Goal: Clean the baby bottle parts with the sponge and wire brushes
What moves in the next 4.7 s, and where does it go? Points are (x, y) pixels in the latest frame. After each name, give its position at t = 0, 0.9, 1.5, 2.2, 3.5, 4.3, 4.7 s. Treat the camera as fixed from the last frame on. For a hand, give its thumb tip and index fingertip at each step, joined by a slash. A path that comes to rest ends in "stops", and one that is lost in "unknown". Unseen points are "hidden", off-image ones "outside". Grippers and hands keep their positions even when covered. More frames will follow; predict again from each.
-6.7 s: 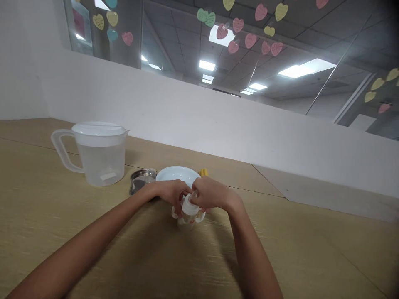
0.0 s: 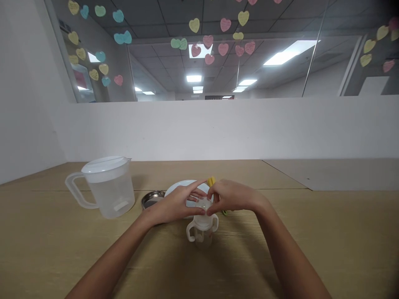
clear baby bottle with white handles: (203, 233) (203, 233) (203, 233) (203, 235) (199, 245) stops
white screw collar ring: (203, 220) (203, 220) (203, 220) (203, 220) (196, 235) stops
clear dome bottle cap: (203, 205) (202, 206) (202, 207) (203, 209) (194, 219) (212, 192) (192, 196)
left hand: (206, 214)/(209, 181) (205, 219)/(214, 198) (207, 221)/(214, 198) (196, 235)/(186, 202) (203, 257)/(186, 211) (203, 253)/(185, 209) (201, 249)/(191, 216)
right hand: (206, 215)/(213, 208) (206, 219)/(214, 212) (208, 222)/(215, 213) (204, 228)/(197, 202) (192, 234)/(200, 226) (212, 204)/(205, 188) (192, 201)/(188, 193)

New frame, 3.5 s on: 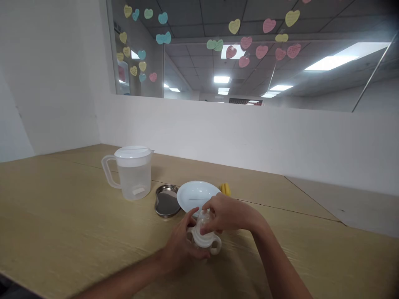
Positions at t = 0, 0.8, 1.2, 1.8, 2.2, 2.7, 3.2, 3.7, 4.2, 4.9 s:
white screw collar ring: (203, 236) (202, 234) (202, 233) (203, 233) (204, 233) (202, 235) (204, 235) (206, 235) (210, 233) (214, 217)
clear silicone nipple: hidden (204, 224) (203, 224) (205, 223) (205, 223) (206, 225) (208, 226) (209, 225) (212, 223) (217, 208)
clear dome bottle cap: (205, 220) (228, 199) (204, 197) (202, 202) (197, 206) stops
left hand: (207, 258)/(196, 209) (208, 254)/(197, 208) (207, 251)/(201, 216) (206, 251)/(202, 216) (208, 253)/(202, 216) (206, 252)/(201, 215) (211, 255)/(208, 227) (210, 256)/(206, 221) (209, 255)/(206, 210) (205, 253)/(204, 204)
right hand: (203, 235)/(211, 228) (227, 211)/(222, 193) (204, 201)/(201, 193) (199, 204)/(200, 202) (200, 206)/(201, 209) (195, 223)/(210, 227) (213, 238)/(204, 231) (212, 221)/(205, 227) (220, 220)/(206, 228) (220, 206)/(213, 208)

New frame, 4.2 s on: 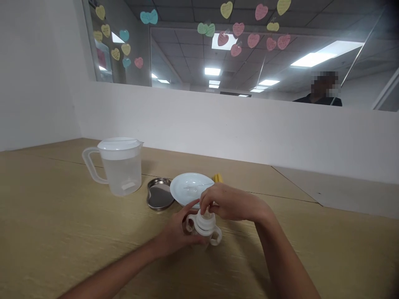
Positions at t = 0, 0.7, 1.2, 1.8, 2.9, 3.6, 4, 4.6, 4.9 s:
white screw collar ring: (206, 222) (210, 205) (225, 164) (231, 159) (216, 169) (200, 172) (199, 176) (197, 177) (196, 178)
clear silicone nipple: (207, 213) (212, 197) (232, 158) (238, 156) (220, 166) (205, 170) (206, 169) (204, 171) (203, 172)
bottle straw with round disc: hidden (205, 219) (206, 175) (187, 175) (186, 187) hidden hidden hidden hidden
left hand: (205, 243)/(200, 201) (201, 242)/(198, 195) (206, 181)/(209, 183) (187, 180)/(188, 181) (187, 184)/(183, 188) (211, 179)/(211, 163) (206, 180)/(208, 173) (206, 185)/(207, 179) (206, 187)/(207, 173)
right hand: (215, 209)/(201, 218) (216, 195)/(208, 197) (237, 155)/(234, 154) (240, 152)/(239, 152) (221, 161)/(220, 162) (205, 163)/(206, 167) (197, 167)/(203, 177) (199, 169)/(199, 182) (199, 168)/(200, 181)

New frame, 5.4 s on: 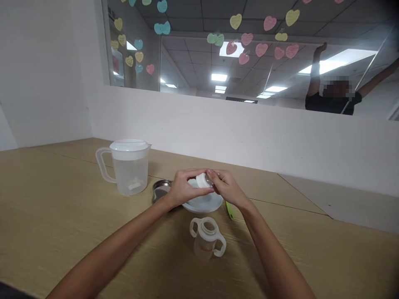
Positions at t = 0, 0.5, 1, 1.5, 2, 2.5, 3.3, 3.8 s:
white screw collar ring: (203, 180) (204, 181) (202, 182) (202, 182) (204, 178) (197, 183) (200, 199) (201, 201)
clear silicone nipple: (209, 179) (211, 178) (209, 178) (208, 177) (216, 172) (211, 184) (207, 199) (208, 198)
left hand: (213, 191)/(212, 173) (216, 192)/(212, 171) (215, 190)/(211, 172) (214, 188)/(209, 175) (214, 185)/(209, 171) (204, 190)/(202, 183) (201, 205)/(203, 199) (197, 207)/(201, 199)
right hand: (208, 171)/(208, 184) (211, 169)/(209, 185) (211, 169)/(210, 184) (210, 168)/(210, 183) (220, 161)/(221, 179) (208, 186)/(211, 187) (205, 203)/(207, 199) (209, 201)/(207, 194)

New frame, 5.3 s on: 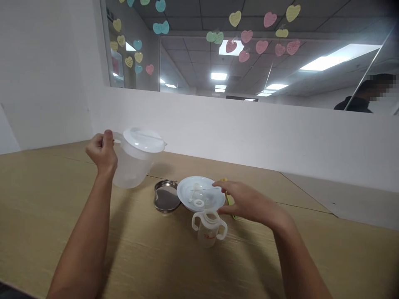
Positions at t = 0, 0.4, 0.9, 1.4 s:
right hand: (219, 210)/(211, 189) (243, 185)/(244, 180) stops

